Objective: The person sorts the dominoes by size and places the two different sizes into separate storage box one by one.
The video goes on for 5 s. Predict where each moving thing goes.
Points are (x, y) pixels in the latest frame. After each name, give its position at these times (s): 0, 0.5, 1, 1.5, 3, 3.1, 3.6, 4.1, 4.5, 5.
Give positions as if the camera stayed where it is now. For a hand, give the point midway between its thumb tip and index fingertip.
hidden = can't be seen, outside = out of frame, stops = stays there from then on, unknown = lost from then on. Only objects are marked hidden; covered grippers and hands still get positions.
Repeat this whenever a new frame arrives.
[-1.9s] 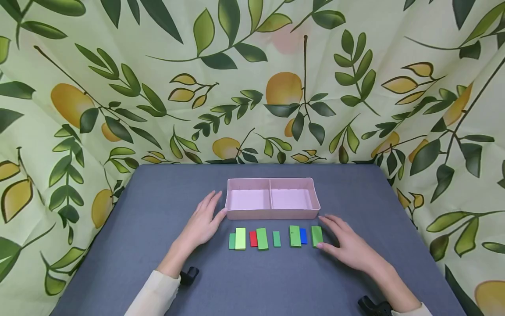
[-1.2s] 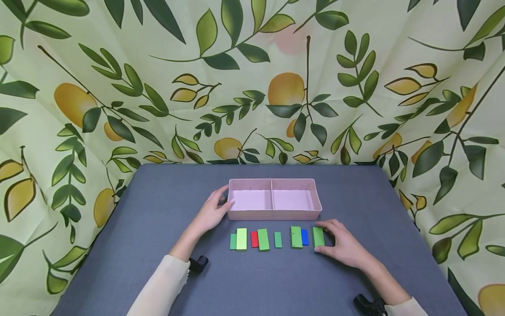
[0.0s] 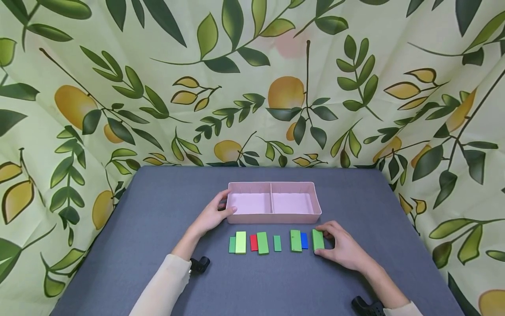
large green domino: (318, 240) (316, 234) (313, 224) (307, 213) (283, 195) (282, 196) (278, 202) (277, 204) stops
right hand: (318, 243) (317, 238) (313, 227) (308, 215) (284, 197) (282, 198) (278, 204) (276, 207) (277, 207) (280, 203)

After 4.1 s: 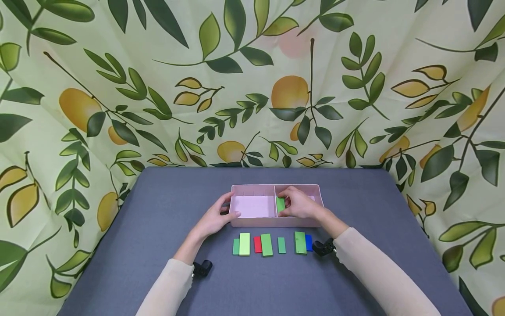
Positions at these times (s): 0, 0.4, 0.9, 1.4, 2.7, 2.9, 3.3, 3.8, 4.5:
right hand: (280, 208) (281, 208) (284, 204) (286, 203) (303, 229) (304, 235) (303, 242) (300, 246) (300, 246)

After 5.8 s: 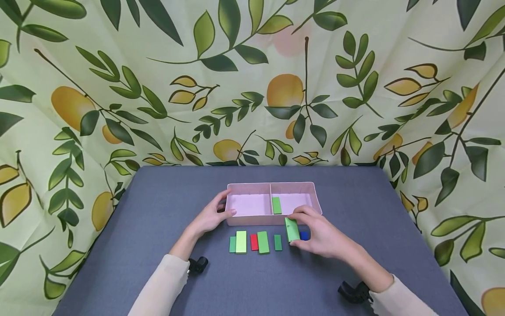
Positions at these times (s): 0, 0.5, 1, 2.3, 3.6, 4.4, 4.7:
large green domino with a dark speck: (292, 230) (292, 218) (292, 201) (287, 201) (284, 205) stops
right hand: (292, 234) (293, 222) (292, 204) (286, 204) (285, 204) (281, 206) (276, 219)

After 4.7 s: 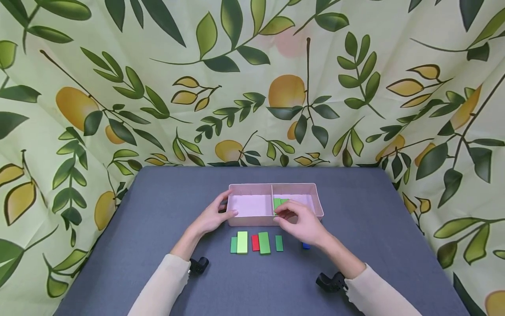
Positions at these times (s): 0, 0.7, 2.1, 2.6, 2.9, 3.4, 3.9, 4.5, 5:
large green domino: (264, 242) (264, 242) (264, 249) (273, 246) (281, 235) (291, 202) (294, 199) (292, 205) (292, 205)
right hand: (277, 219) (266, 243) (263, 255) (271, 249) (278, 239) (289, 204) (291, 202) (291, 210) (291, 211)

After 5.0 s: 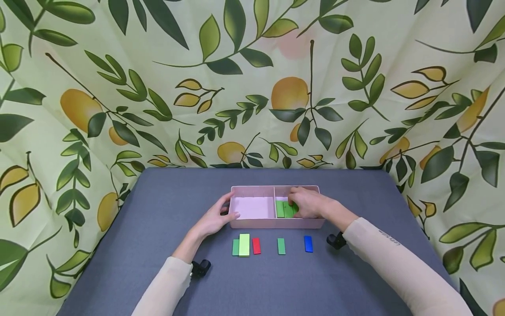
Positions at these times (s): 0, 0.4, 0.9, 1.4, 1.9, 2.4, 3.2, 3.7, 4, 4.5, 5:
large pale lime domino: (244, 244) (244, 244) (244, 244) (244, 244) (244, 244) (244, 244) (243, 248) (245, 251) (251, 252) (262, 247) (272, 233)
right hand: (294, 214) (293, 213) (289, 204) (279, 210) (260, 230) (249, 249) (242, 254) (243, 257) (248, 259) (260, 253) (270, 237)

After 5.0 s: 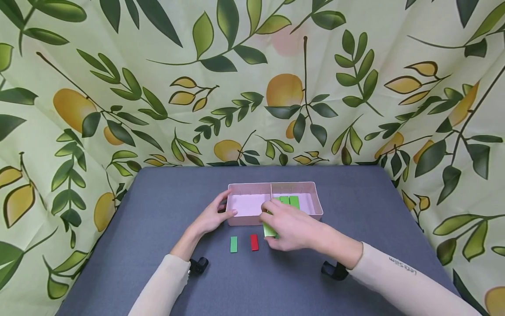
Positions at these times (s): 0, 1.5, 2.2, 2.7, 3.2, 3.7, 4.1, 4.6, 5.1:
large pale lime domino: (269, 229) (303, 197) (302, 201) stops
right hand: (267, 233) (300, 200) (303, 207) (301, 210) (299, 202) (308, 195) (318, 196) (322, 200) (321, 204)

